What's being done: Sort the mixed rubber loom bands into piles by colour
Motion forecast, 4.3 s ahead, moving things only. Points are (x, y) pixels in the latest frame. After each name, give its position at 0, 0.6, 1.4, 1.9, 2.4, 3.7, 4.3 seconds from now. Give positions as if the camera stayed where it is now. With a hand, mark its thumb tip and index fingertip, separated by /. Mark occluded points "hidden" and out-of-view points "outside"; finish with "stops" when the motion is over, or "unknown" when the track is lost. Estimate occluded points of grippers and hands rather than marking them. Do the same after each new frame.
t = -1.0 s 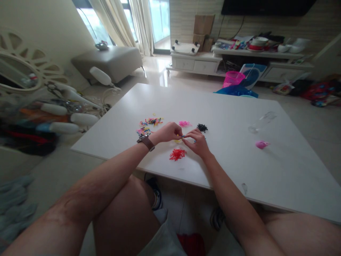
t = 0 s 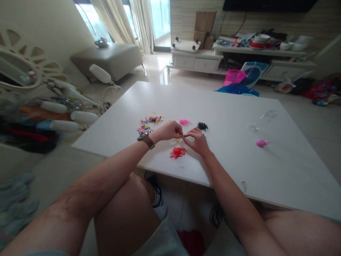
blue loom band: hidden hidden hidden (185, 136) (198, 131) hidden hidden
right hand: (183, 138)/(183, 139) (183, 138)/(183, 140) (183, 138)/(183, 140) (186, 136)/(187, 139) (199, 131)/(199, 133) (194, 133)/(192, 132) (199, 132)/(199, 133)

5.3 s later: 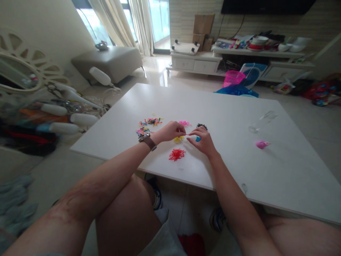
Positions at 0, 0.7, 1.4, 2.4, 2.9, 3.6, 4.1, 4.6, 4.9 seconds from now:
small bunch of mixed loom bands: (185, 134) (178, 126) (177, 124) hidden hidden hidden hidden hidden hidden
small bunch of blue, black and yellow loom bands: hidden hidden hidden hidden (150, 121) (156, 122) (182, 130) (185, 133) (185, 133)
left hand: (184, 135)/(185, 136) (178, 127)/(179, 127) (176, 125)/(177, 124) (154, 124)/(154, 123) (152, 122)/(151, 120) (159, 121)/(158, 122) (183, 131)/(184, 131) (185, 133)/(186, 134) (185, 134)/(186, 135)
right hand: (188, 138)/(188, 137) (192, 132)/(191, 131) (193, 133)/(192, 133) (196, 132)/(194, 132) (197, 132)/(195, 132) (197, 132)/(195, 133) (190, 133)/(190, 133) (188, 135)/(187, 135) (188, 136)/(187, 135)

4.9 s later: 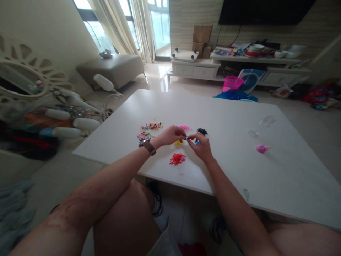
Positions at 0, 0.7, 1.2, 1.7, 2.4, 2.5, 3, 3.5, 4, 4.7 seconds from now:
small bunch of blue, black and yellow loom bands: (185, 137) (186, 138) (180, 138) (179, 139) (178, 139) (178, 139) (182, 140) (184, 140) (183, 140) (182, 140)
left hand: (185, 138)/(186, 139) (185, 140)/(186, 140) (179, 138)/(181, 139) (178, 139)/(179, 139) (178, 140)/(178, 140) (178, 140)/(179, 140) (181, 140)/(181, 141) (184, 141)/(184, 142) (183, 141)/(183, 141) (180, 141)/(181, 141)
right hand: (188, 140)/(187, 139) (191, 139)/(190, 139) (195, 136)/(194, 137) (203, 137)/(201, 135) (205, 139)/(205, 141) (205, 138)/(205, 141) (190, 141)/(189, 141) (187, 141)/(187, 144) (201, 137)/(200, 138) (201, 142)/(199, 142)

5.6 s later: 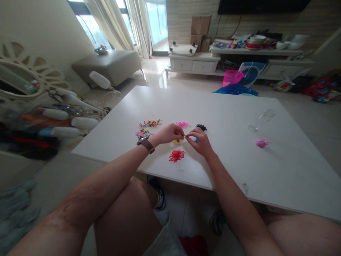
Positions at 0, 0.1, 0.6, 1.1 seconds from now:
small bunch of blue, black and yellow loom bands: (184, 137) (182, 137) (175, 135) (180, 137)
left hand: (183, 139)/(184, 139) (181, 138)/(182, 138) (172, 135)/(174, 136) (179, 137)/(180, 138)

